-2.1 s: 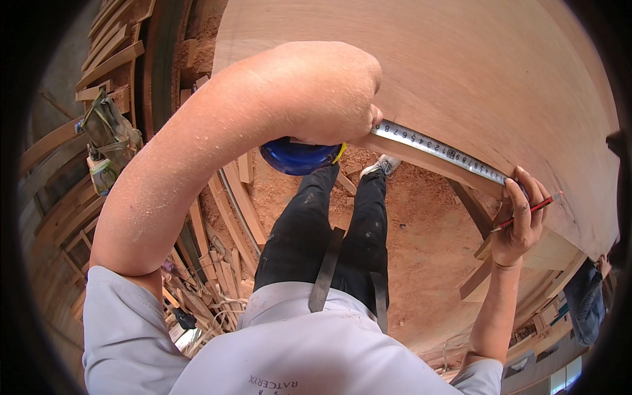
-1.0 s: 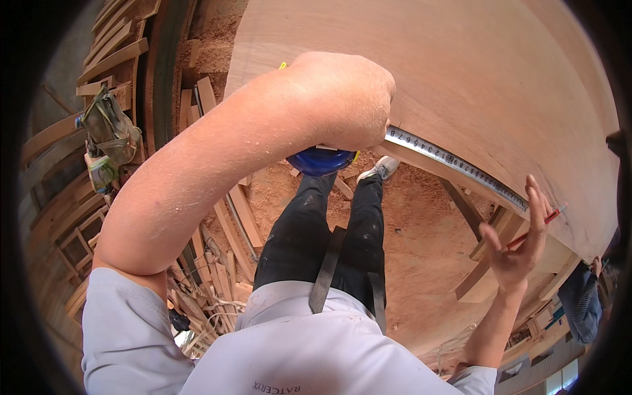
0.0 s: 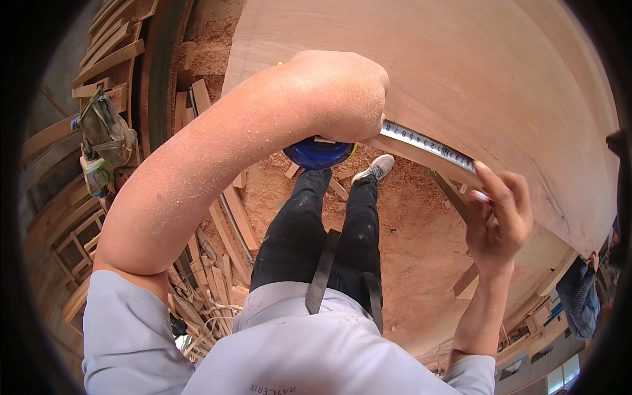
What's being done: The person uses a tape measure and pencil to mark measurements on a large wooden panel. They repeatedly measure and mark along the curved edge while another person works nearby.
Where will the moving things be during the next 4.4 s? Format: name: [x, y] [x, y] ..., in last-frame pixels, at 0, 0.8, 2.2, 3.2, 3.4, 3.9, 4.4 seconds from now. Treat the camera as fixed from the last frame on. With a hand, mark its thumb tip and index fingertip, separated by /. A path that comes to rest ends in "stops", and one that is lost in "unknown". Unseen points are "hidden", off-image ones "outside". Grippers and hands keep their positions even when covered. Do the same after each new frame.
blue and yellow tape measure: [318, 152] [317, 148] [312, 144] [298, 145] [296, 145] stops
red pencil: [489, 200] [460, 185] [454, 186] [496, 160] [500, 165] [493, 169] [492, 171]
right hand: [479, 186]/[481, 165] [463, 177]/[456, 151] [457, 166]/[455, 152] [487, 140]/[473, 132] [483, 147]/[476, 141] [470, 152]/[464, 150] [468, 152]/[461, 151]

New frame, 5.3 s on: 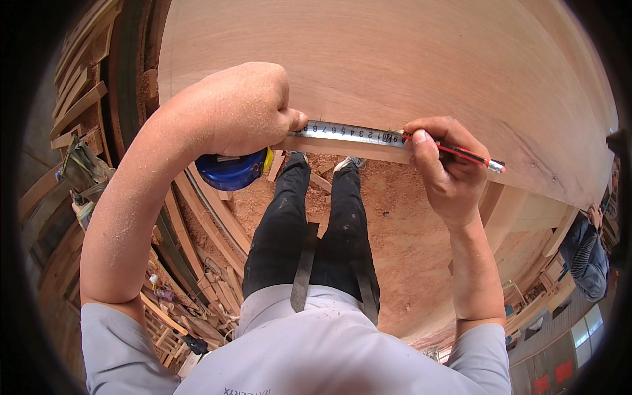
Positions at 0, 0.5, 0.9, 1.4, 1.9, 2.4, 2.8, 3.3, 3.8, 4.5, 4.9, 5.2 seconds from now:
blue and yellow tape measure: [231, 168] [231, 168] [232, 168] [233, 166] [247, 274] [251, 286] [246, 291] [231, 275] [290, 276] [452, 301] [487, 280] [514, 277]
red pencil: [449, 149] [448, 146] [448, 146] [451, 145] [448, 147] [444, 145] [438, 144] [457, 185] [430, 311] [431, 313] [459, 315] hidden
left hand: [302, 115]/[274, 131] [300, 117]/[273, 132] [298, 116]/[272, 131] [300, 115]/[275, 129] [296, 258]/[268, 254] [297, 271]/[273, 266] [295, 275]/[270, 271] [274, 267]/[257, 258] [342, 265]/[315, 268] [477, 291]/[460, 295] [504, 273]/[492, 275] [524, 277]/[517, 273]
right hand: [417, 133]/[410, 132] [418, 129]/[413, 127] [419, 128]/[413, 125] [423, 131]/[415, 128] [423, 131]/[413, 126] [415, 130]/[408, 126] [410, 130]/[404, 126] [440, 179]/[430, 167] [438, 308]/[438, 298] [440, 311]/[434, 304] [466, 312]/[460, 307] [451, 304]/[448, 303]

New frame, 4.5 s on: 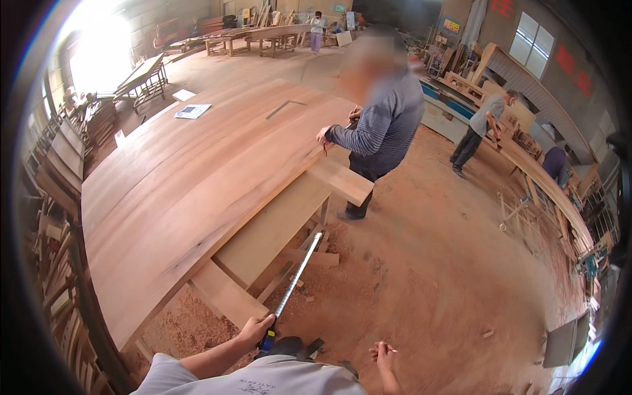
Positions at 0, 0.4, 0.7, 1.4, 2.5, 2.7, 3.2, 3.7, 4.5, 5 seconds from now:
blue and yellow tape measure: [267, 341] [313, 295] [345, 253] [341, 285] [274, 267] [272, 264] [279, 239] [315, 213] [325, 219] [328, 229]
red pencil: [384, 351] [426, 308] hidden hidden hidden [382, 239] [326, 160] [335, 234] [360, 240] [367, 237]
left hand: [273, 316]/[276, 331] [319, 273]/[320, 286] [360, 235]/[354, 245] [336, 265]/[340, 276] [261, 248]/[272, 259] [259, 245]/[271, 256] [257, 222]/[270, 226] [294, 206]/[308, 208] [302, 215]/[316, 215] [301, 230]/[315, 229]
right hand: [382, 341]/[374, 345] [425, 299]/[417, 306] [440, 306]/[438, 310] [412, 223]/[409, 226] [381, 239]/[382, 246] [375, 233]/[377, 242] [312, 160]/[317, 167] [348, 241]/[335, 232] [370, 251]/[357, 238] [378, 243]/[362, 236]

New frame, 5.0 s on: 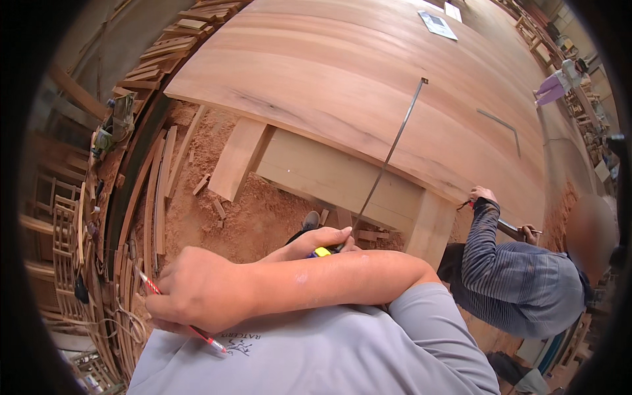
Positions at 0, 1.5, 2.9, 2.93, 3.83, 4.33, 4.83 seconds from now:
blue and yellow tape measure: [322, 253] [335, 251] [229, 187] [224, 185] [194, 186] [199, 196] [196, 184]
red pencil: [183, 313] [193, 283] [148, 159] [150, 158] [305, 169] [312, 162] [283, 142]
left hand: [312, 217]/[318, 236] [326, 216]/[329, 236] [254, 176]/[236, 190] [251, 171]/[234, 185] [206, 163]/[203, 175] [205, 174]/[207, 183] [203, 164]/[203, 171]
right hand: [169, 322]/[178, 307] [162, 285]/[180, 281] [134, 160]/[137, 155] [137, 159]/[139, 153] [303, 162]/[300, 153] [307, 160]/[314, 148] [277, 141]/[285, 133]

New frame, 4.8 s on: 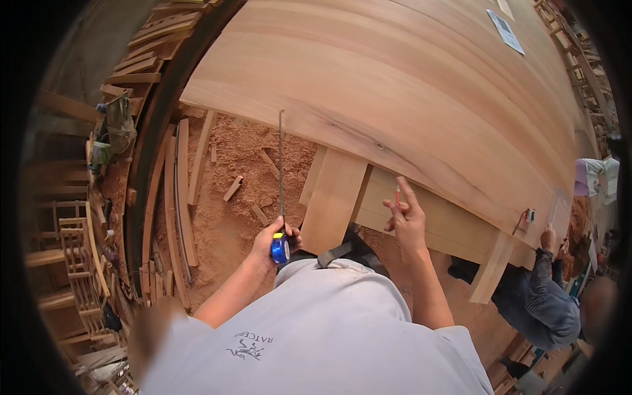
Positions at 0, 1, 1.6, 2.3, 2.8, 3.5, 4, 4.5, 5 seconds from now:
blue and yellow tape measure: [279, 249] [265, 234] [262, 221] [261, 235] stops
red pencil: [399, 200] [378, 145] [461, 199] [363, 145] [362, 147] [360, 144] [362, 145] [370, 140] [367, 139]
left hand: [279, 217]/[287, 232] [263, 200]/[269, 218] [268, 186]/[273, 206] [260, 201]/[267, 218] stops
right hand: [395, 202]/[397, 185] [364, 142]/[359, 150] [467, 195]/[463, 191] [355, 141]/[354, 141] [351, 141]/[350, 142] [353, 139]/[353, 141] stops

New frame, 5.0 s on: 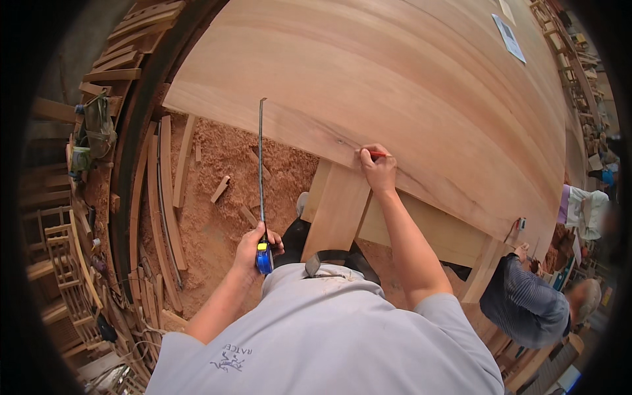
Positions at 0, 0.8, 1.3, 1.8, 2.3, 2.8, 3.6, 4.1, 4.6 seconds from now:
blue and yellow tape measure: [264, 258] [264, 260] [266, 258] [258, 253] [241, 211] [228, 177] [200, 143] [205, 129] [205, 122]
red pencil: [373, 153] [374, 156] [383, 159] [312, 223] [367, 214] [404, 200] [360, 181] [347, 164] [355, 159]
left hand: [258, 221]/[269, 241] [258, 223]/[269, 242] [262, 222]/[272, 241] [251, 219]/[265, 241] [256, 180]/[254, 196] [262, 162]/[248, 168] [232, 131]/[223, 135] [233, 117]/[220, 119] [233, 114]/[218, 120]
right hand: [361, 154]/[360, 154] [361, 157]/[358, 158] [370, 158]/[367, 156] [317, 219]/[305, 203] [358, 206]/[353, 198] [392, 189]/[391, 187] [344, 171]/[345, 169] [331, 154]/[335, 155] [339, 150]/[342, 151]

